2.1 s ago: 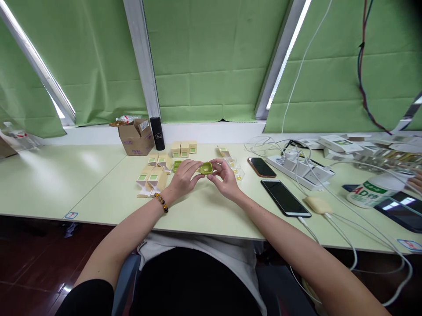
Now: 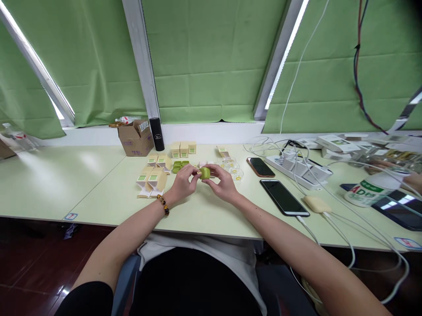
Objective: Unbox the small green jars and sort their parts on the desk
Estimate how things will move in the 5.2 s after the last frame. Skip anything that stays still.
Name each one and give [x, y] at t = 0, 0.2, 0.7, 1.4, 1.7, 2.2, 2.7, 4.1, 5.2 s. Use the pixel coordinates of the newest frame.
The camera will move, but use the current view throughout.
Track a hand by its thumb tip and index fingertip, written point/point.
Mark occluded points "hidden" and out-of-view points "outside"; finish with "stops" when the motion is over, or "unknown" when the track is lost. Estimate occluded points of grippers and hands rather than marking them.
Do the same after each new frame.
small green jar: [205, 173] [205, 172] [205, 173] [204, 175] [204, 175] [205, 173] [204, 172] [183, 159] [187, 174]
left hand: [200, 174]/[199, 175] [202, 175]/[200, 166] [203, 177]/[202, 167] [203, 180]/[205, 171] [202, 179]/[206, 171] [201, 177]/[204, 169] [201, 176]/[202, 168] [180, 155]/[184, 161] [182, 178]/[181, 184]
right hand: [202, 179]/[204, 168] [205, 177]/[203, 167] [211, 174]/[206, 167] [210, 173]/[205, 175] [210, 172]/[206, 175] [210, 173]/[207, 176] [209, 174]/[205, 177] [201, 175]/[199, 178] [201, 189]/[200, 188]

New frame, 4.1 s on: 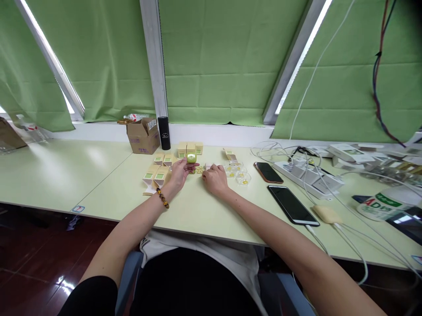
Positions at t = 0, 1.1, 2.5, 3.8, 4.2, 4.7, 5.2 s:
small green jar: [191, 159] [193, 175] [193, 176] [193, 175] [193, 175] [193, 175] hidden
small cream carton with green label: [199, 148] [199, 148] [199, 148] [199, 148] [206, 150] [209, 161] [209, 182]
left hand: [188, 155]/[192, 161] [187, 178]/[187, 184] [187, 175]/[188, 177] [197, 154]/[198, 145] [201, 153]/[204, 147] [204, 163]/[203, 154] [201, 185]/[204, 170]
right hand: [206, 176]/[205, 179] [207, 190]/[205, 189] [204, 188]/[204, 187] [205, 189]/[204, 186] [204, 189]/[204, 185] [218, 175]/[216, 174] [211, 191]/[216, 195]

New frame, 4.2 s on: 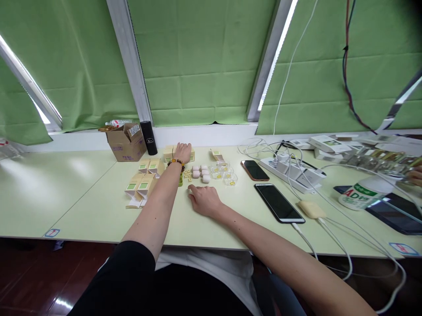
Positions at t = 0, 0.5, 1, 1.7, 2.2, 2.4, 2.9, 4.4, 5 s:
small cream carton with green label: [191, 154] [189, 169] [192, 191] [190, 189] [191, 185] [187, 185] [184, 182] [193, 181] [190, 183]
left hand: [188, 156]/[191, 150] [189, 169]/[187, 159] [187, 192]/[189, 176] [186, 197]/[188, 173] [191, 192]/[186, 180] [188, 188]/[186, 177] [183, 187]/[185, 184] [188, 189]/[191, 174] [186, 188]/[187, 169]
right hand: [192, 195]/[192, 191] [204, 180]/[203, 178] [199, 197]/[204, 200] [206, 191]/[199, 189] [206, 181]/[202, 179] [202, 179]/[200, 170] [192, 190]/[188, 171] [215, 173]/[205, 164] [202, 181]/[197, 178]

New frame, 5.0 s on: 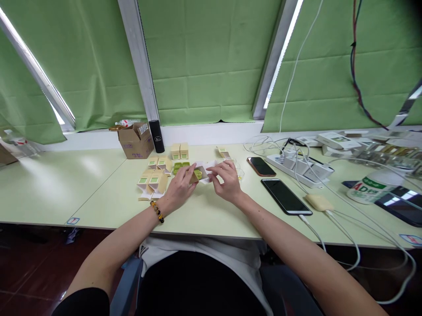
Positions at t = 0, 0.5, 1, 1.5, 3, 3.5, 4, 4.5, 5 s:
small cream carton with green label: [201, 173] [201, 173] [196, 171] [183, 160] [211, 159] [207, 163] stops
small green jar: [198, 175] [202, 173] [206, 171] [204, 178] [203, 186] stops
clear plastic jar holder: hidden hidden [210, 170] [204, 184] [202, 192] stops
left hand: [195, 181]/[197, 162] [195, 181]/[204, 168] [190, 177]/[198, 163] [182, 167]/[177, 151] [199, 166]/[201, 153] [203, 174]/[202, 160] [202, 174]/[200, 161] [201, 177]/[200, 162] [204, 176]/[201, 161]
right hand: [211, 174]/[206, 171] [203, 176]/[206, 179] [212, 165]/[215, 169] [205, 172]/[208, 175] [215, 162]/[211, 165] [213, 165]/[211, 166] [210, 167]/[208, 166] [209, 169]/[207, 167] [213, 166]/[211, 167]

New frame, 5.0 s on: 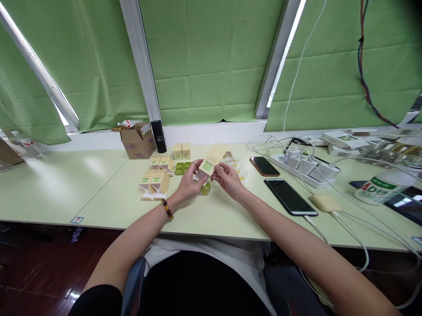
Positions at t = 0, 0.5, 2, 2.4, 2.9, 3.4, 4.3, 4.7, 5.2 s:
small cream carton with green label: [210, 163] [212, 161] [207, 174] [207, 154] [201, 142] [218, 153] stops
small green jar: [206, 188] [206, 188] [206, 188] [206, 188] [206, 188] [206, 188] [206, 188] [206, 188] [203, 177]
clear plastic jar holder: [205, 193] [205, 193] [205, 193] [205, 193] [205, 193] [205, 193] [205, 193] [205, 193] [207, 179]
left hand: [207, 176]/[204, 161] [206, 173]/[204, 162] [200, 171]/[199, 160] [198, 162]/[195, 164] [200, 142]/[197, 148] [213, 149]/[208, 153] [203, 153]/[207, 147] [200, 189]/[210, 176] [206, 180]/[203, 179]
right hand: [215, 166]/[213, 167] [216, 166]/[212, 165] [219, 173]/[221, 176] [223, 167]/[229, 158] [216, 177]/[215, 178] [216, 177]/[214, 178] [216, 175]/[215, 175] [219, 185]/[210, 177] [211, 184]/[208, 178]

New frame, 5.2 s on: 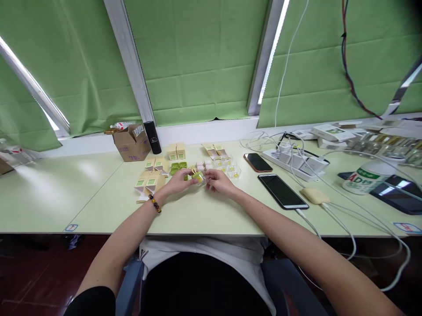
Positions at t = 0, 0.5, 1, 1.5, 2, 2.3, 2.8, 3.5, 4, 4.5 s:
small green jar: [197, 177] [197, 174] [199, 172] [199, 176] [191, 168] [181, 163] [182, 160] [187, 165] stops
clear plastic jar holder: [202, 179] [202, 175] [203, 172] [204, 176] [202, 174] [207, 167] [220, 155] [221, 168] stops
left hand: [201, 180]/[198, 179] [199, 180]/[200, 165] [195, 174]/[196, 172] [196, 175]/[196, 178] [187, 166]/[186, 168] [178, 156]/[177, 163] [181, 159]/[180, 160] [185, 161]/[184, 165] [186, 161]/[184, 166] [191, 166]/[187, 167]
right hand: [206, 183]/[203, 178] [202, 180]/[202, 169] [202, 177]/[205, 164] [197, 184]/[197, 171] [199, 180]/[200, 169] [204, 175]/[208, 163] [224, 153]/[225, 155] [228, 172]/[227, 177] [228, 173]/[225, 177] [218, 172]/[213, 159]

